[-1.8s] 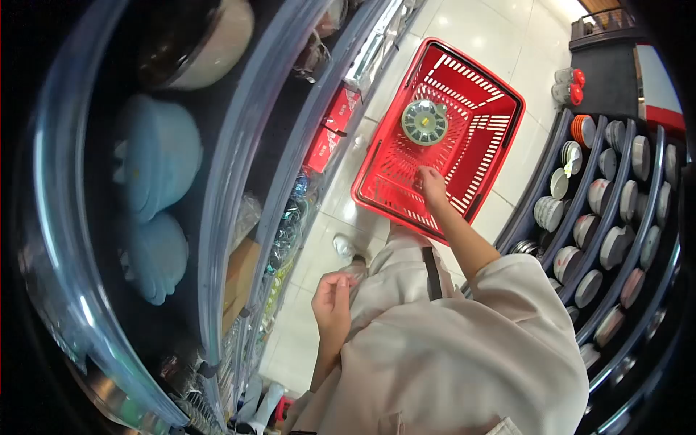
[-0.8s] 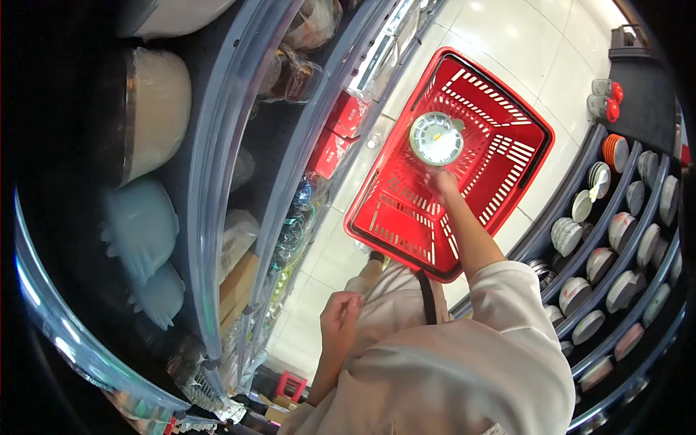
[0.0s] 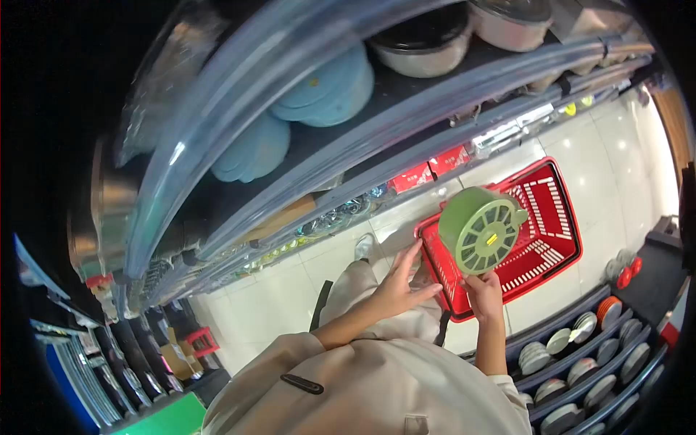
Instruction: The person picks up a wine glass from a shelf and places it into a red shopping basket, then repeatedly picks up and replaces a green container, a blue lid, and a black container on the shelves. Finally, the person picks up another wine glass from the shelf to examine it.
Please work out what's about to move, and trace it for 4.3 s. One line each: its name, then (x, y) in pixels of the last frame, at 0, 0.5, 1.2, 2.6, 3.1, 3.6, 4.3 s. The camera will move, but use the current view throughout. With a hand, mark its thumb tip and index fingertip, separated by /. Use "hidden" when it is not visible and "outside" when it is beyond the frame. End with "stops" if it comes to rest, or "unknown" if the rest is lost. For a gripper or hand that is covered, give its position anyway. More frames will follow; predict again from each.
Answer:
green round lidded container: (480, 229) (349, 251) (227, 236) hidden (216, 203) stops
left hand: (437, 291)/(419, 240) (331, 276)/(310, 232) (222, 303)/(205, 267) unknown
right hand: (467, 275)/(466, 266) (370, 302)/(398, 262) (225, 274)/(223, 244) unknown

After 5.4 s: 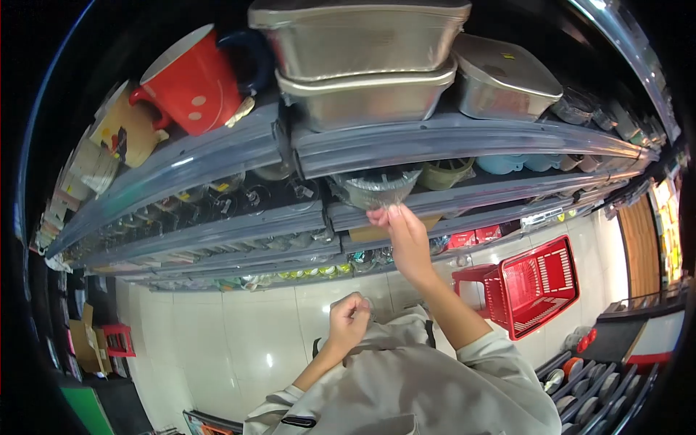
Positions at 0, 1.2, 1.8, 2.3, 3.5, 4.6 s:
dark round container in plastic wrap: (375, 186) (518, 278) (541, 291) (510, 289) stops
dark round container in plastic wrap: hidden (389, 178) (389, 178) (389, 178) (389, 178) (361, 189)
left hand: (367, 301)/(361, 315) (503, 297)/(494, 263) (527, 300)/(524, 294) (522, 282)/(521, 277) (510, 278)/(508, 273) (380, 197)/(395, 199)
right hand: (395, 209)/(381, 224) (523, 311)/(531, 301) (544, 301)/(543, 308) (515, 294)/(515, 297) (515, 299)/(520, 299) (443, 328)/(436, 328)

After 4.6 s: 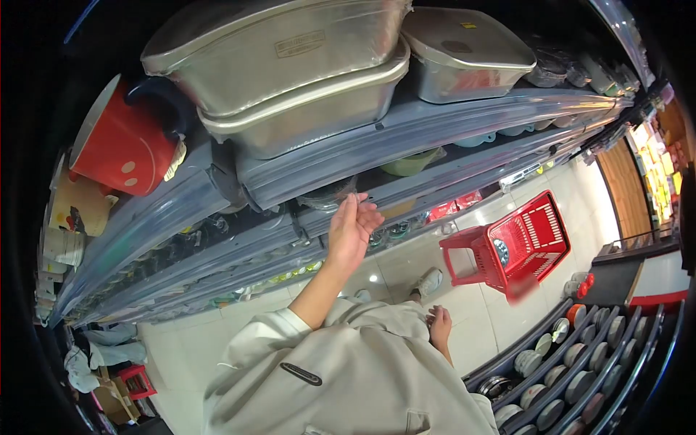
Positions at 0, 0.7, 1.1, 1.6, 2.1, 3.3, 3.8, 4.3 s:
dark round container in plastic wrap: (326, 196) (342, 210) (435, 259) (533, 269) (511, 254) (497, 259) (498, 257) (507, 256)
left hand: (349, 198)/(365, 196) (378, 227)/(391, 226) (463, 278)/(467, 269) (521, 294)/(520, 290) (494, 264)/(489, 261) (412, 305)/(406, 305) (501, 250)/(497, 249) (468, 255)/(466, 246)
right hand: (440, 306)/(433, 307) (434, 298)/(431, 300) (489, 268)/(476, 259) (550, 276)/(540, 270) (524, 252)/(525, 258) (510, 253)/(508, 254) (518, 252)/(522, 255) (511, 277)/(522, 274)

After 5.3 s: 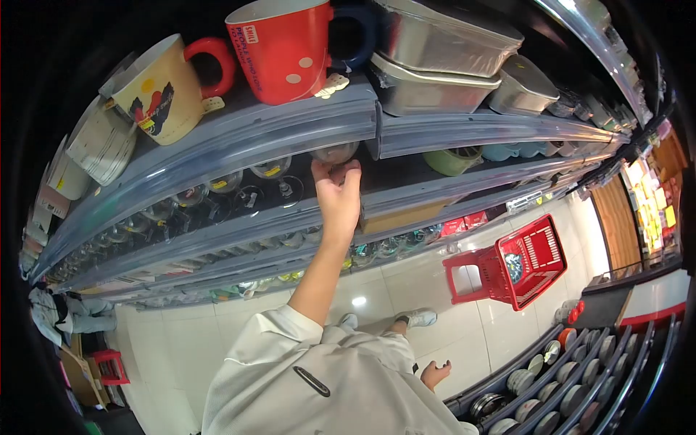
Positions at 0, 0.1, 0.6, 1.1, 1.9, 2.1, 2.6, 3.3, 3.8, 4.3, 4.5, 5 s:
large clear wine glass: (335, 154) (335, 155) (330, 162) (329, 162) (329, 151) (322, 152) (336, 149) (372, 163) (434, 180) (482, 207) (502, 223) (532, 277)
left hand: (356, 164)/(331, 149) (355, 165)/(333, 153) (349, 173)/(338, 164) (347, 172)/(340, 166) (344, 156)/(340, 151) (344, 154)/(341, 146) (362, 151)/(364, 144) (406, 181)/(408, 176) (450, 217)/(454, 213) (475, 254)/(477, 249) (482, 273)/(486, 259) (487, 313)/(494, 286)
right hand: (434, 364)/(449, 361) (431, 365)/(446, 362) (436, 358)/(450, 353) (444, 351)/(458, 347) (438, 357)/(452, 352) (436, 358)/(450, 354) (432, 362)/(444, 359) (430, 361)/(441, 359) (430, 362)/(441, 359) (431, 364)/(442, 362) (431, 359)/(442, 357) (429, 355)/(440, 352)

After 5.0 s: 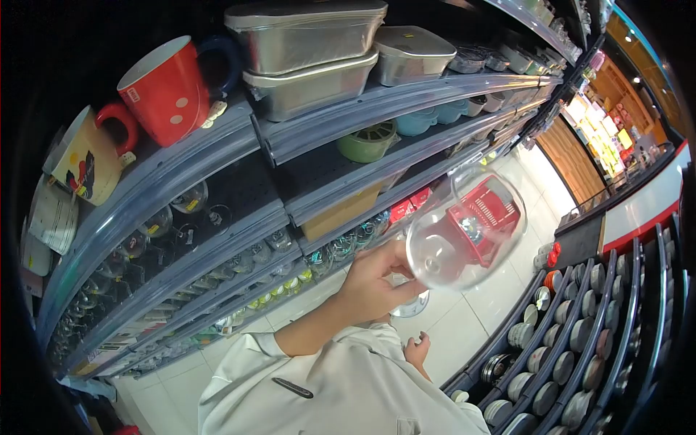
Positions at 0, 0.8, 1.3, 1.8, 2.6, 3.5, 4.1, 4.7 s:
large clear wine glass: (462, 234) (428, 222) (443, 333) (452, 302) (434, 301) (493, 252) (546, 169) (500, 182)
left hand: (425, 283)/(423, 254) (426, 262)/(430, 259) (433, 316)/(441, 297) (437, 323)/(440, 310) (408, 310)/(413, 302) (440, 281)/(436, 278) (496, 204)/(495, 198) (386, 281)/(382, 285)
right hand: (412, 340)/(422, 333) (409, 352)/(417, 347) (409, 350)/(417, 344) (411, 349)/(418, 344) (408, 357)/(414, 353) (486, 269)/(490, 246) (524, 204)/(530, 194) (486, 201)/(492, 194)

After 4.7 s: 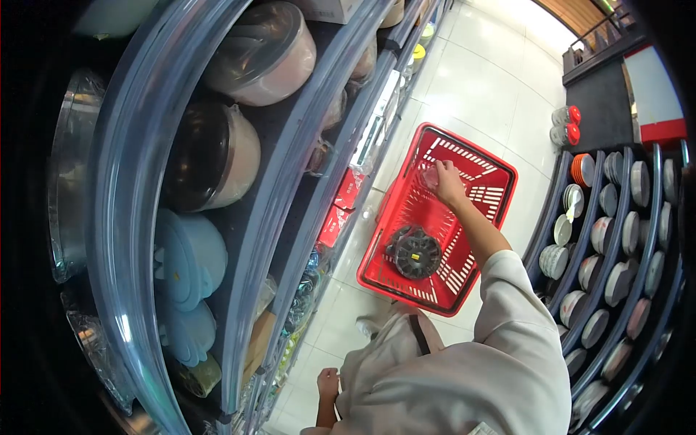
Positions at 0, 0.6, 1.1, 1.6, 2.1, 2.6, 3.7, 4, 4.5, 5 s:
large clear wine glass: (432, 177) (395, 230) (366, 343) hidden hidden hidden hidden hidden hidden hidden
left hand: (334, 368)/(335, 368) (341, 339)/(343, 336) (303, 375)/(303, 371) outside outside outside/(199, 431) outside outside outside outside
right hand: (431, 184)/(437, 161) (408, 214)/(419, 190) (349, 355)/(342, 349) (355, 366)/(357, 361) (356, 391)/(357, 387) (366, 398)/(368, 394) (366, 404)/(367, 399) (367, 404)/(368, 399) (366, 401)/(368, 396) (321, 434)/(320, 427)

